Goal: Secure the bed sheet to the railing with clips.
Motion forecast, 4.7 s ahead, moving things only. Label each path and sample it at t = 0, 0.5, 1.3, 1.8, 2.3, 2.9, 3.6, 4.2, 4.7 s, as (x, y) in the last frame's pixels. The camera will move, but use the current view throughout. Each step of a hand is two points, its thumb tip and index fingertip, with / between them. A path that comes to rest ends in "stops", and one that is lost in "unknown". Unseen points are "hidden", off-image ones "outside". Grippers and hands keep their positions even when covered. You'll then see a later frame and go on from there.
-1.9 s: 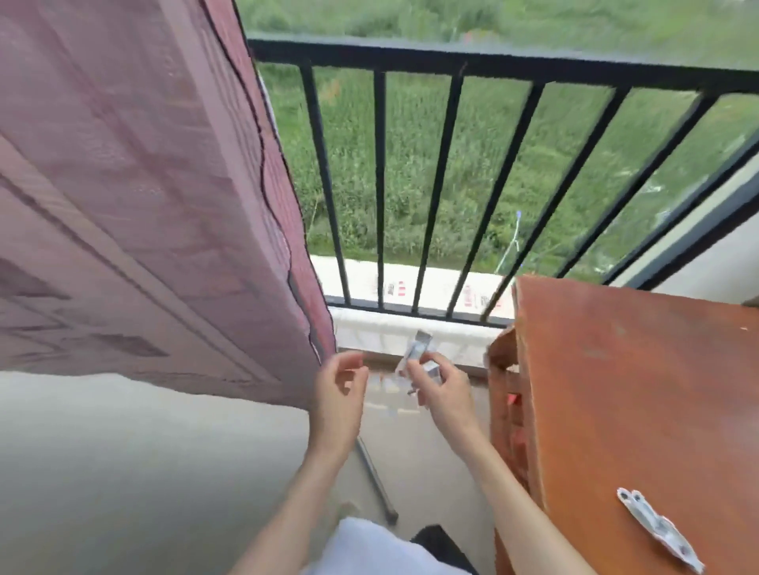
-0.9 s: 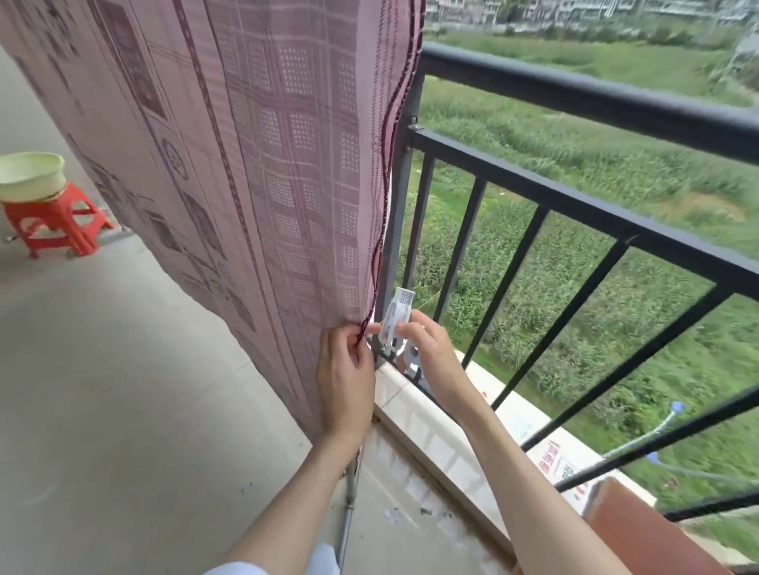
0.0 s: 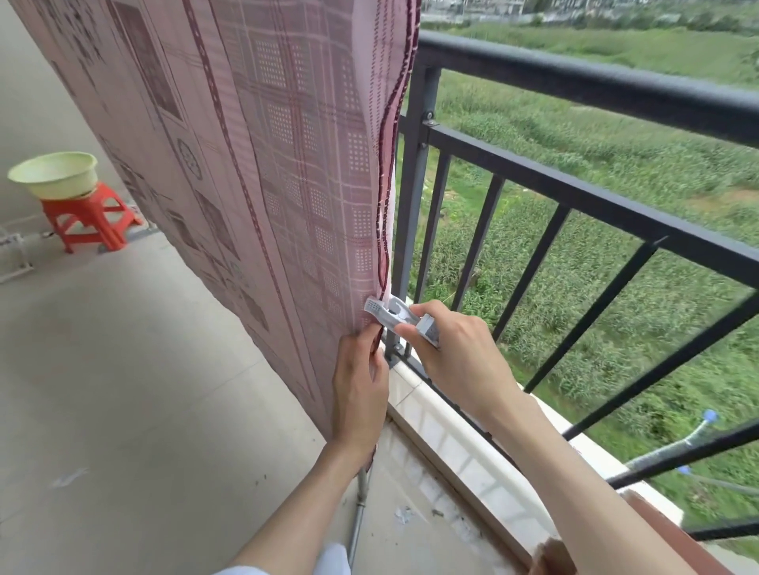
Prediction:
gray plastic clip: (389, 313) (384, 314) (262, 300) stops
gray plastic clip: (428, 328) (423, 330) (414, 437) (376, 424) (382, 429) (388, 453) (396, 474) (375, 462) (371, 448)
pink patterned bed sheet: (249, 178) (250, 178) (262, 210) (249, 285) (255, 329) (247, 330) (260, 344) (251, 348) (251, 347)
left hand: (376, 351)/(379, 321) (375, 351)/(384, 316) (374, 418)/(355, 403) (367, 415)/(365, 417) (352, 422)/(342, 422) (365, 423)/(361, 425) (366, 440)/(375, 434) (364, 439)/(368, 444) (364, 440)/(368, 441)
right hand: (395, 320)/(406, 303) (390, 318)/(403, 312) (401, 433)/(400, 420) (368, 425)/(362, 419) (377, 431)/(373, 422) (374, 445)/(369, 438) (390, 472)/(388, 475) (379, 468)/(372, 473) (374, 454)/(366, 454)

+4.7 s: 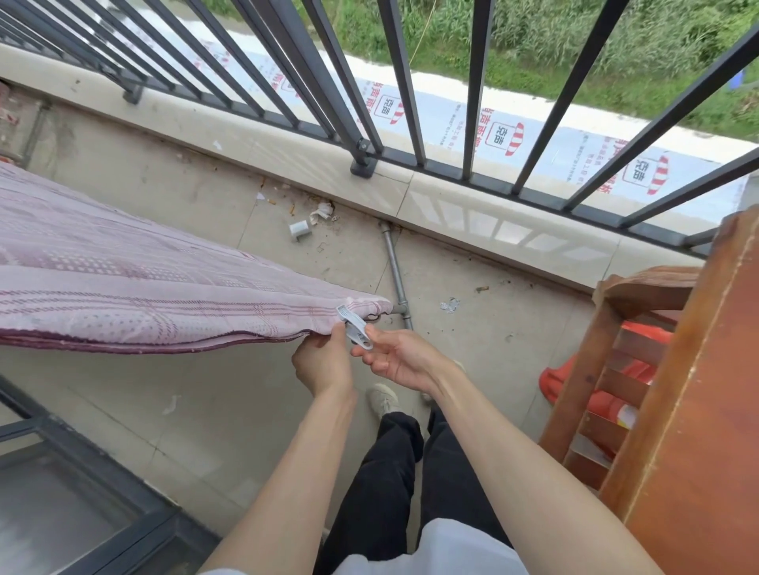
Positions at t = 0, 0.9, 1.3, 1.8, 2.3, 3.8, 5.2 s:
gray plastic clip: hidden outside outside outside (363, 507) outside outside
pink patterned bed sheet: (142, 279) (322, 305) stops
left hand: (340, 326)/(343, 326) (394, 425)/(384, 366) outside outside (372, 549)/(367, 504) outside outside
right hand: (362, 332)/(352, 339) (486, 471)/(543, 431) outside outside outside/(511, 543) outside outside

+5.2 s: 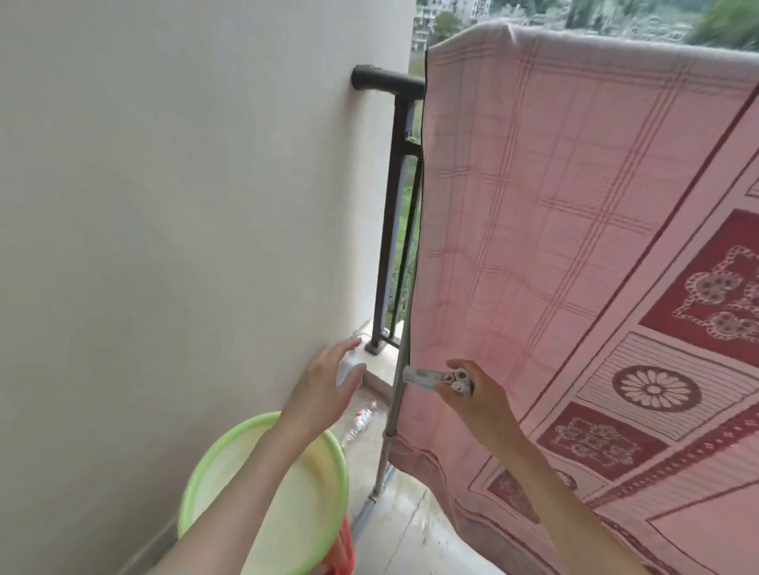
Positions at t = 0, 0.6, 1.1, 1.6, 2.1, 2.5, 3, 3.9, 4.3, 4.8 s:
gray plastic clip: (427, 378) (415, 346) (407, 360) (381, 358) (381, 358) (382, 359) (378, 357) (399, 288) (403, 276) (398, 272)
gray plastic clip: (460, 382) (443, 347) (433, 363) (403, 359) (400, 359) (400, 359) (397, 356) (368, 324) (368, 305) (399, 400)
pink patterned bed sheet: (593, 285) (571, 253) (573, 266) (571, 269) (581, 278) (562, 258) (554, 263) (551, 283) (541, 278) (544, 319)
left hand: (363, 362)/(363, 335) (419, 285)/(414, 289) (415, 250)/(438, 259) (415, 277)/(415, 279) (407, 286)/(414, 290) (425, 226)/(436, 222) (413, 247)/(424, 251) (417, 252)/(411, 252) (413, 249)/(403, 252) (376, 319)/(387, 313)
right hand: (439, 381)/(441, 360) (424, 340)/(431, 304) (412, 355)/(431, 313) (387, 359)/(414, 306) (387, 359)/(413, 306) (386, 357)/(415, 307) (380, 354)/(414, 305) (382, 296)/(379, 294) (382, 280)/(382, 276) (386, 376)/(391, 380)

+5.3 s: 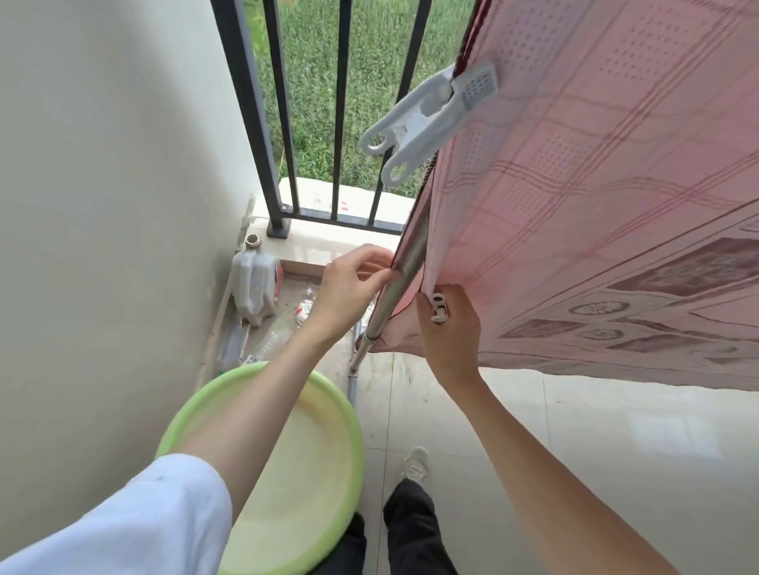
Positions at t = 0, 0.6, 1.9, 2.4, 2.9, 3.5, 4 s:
gray plastic clip: (439, 308) (462, 355) (389, 349) (382, 335) (370, 334) (370, 324) (375, 317)
pink patterned bed sheet: (587, 196) (592, 216) (538, 218) (531, 225) (532, 232) (527, 240) (525, 250)
left hand: (398, 271)/(400, 264) (395, 384)/(404, 379) (380, 290)/(386, 279) (379, 288)/(377, 289) (381, 289)/(378, 291) (382, 288)/(376, 296) (378, 291)/(373, 301)
right hand: (420, 296)/(423, 304) (431, 344)/(438, 354) (386, 339)/(387, 342) (389, 331)/(369, 338) (360, 356)/(356, 354) (371, 338)/(346, 343) (374, 327)/(348, 323)

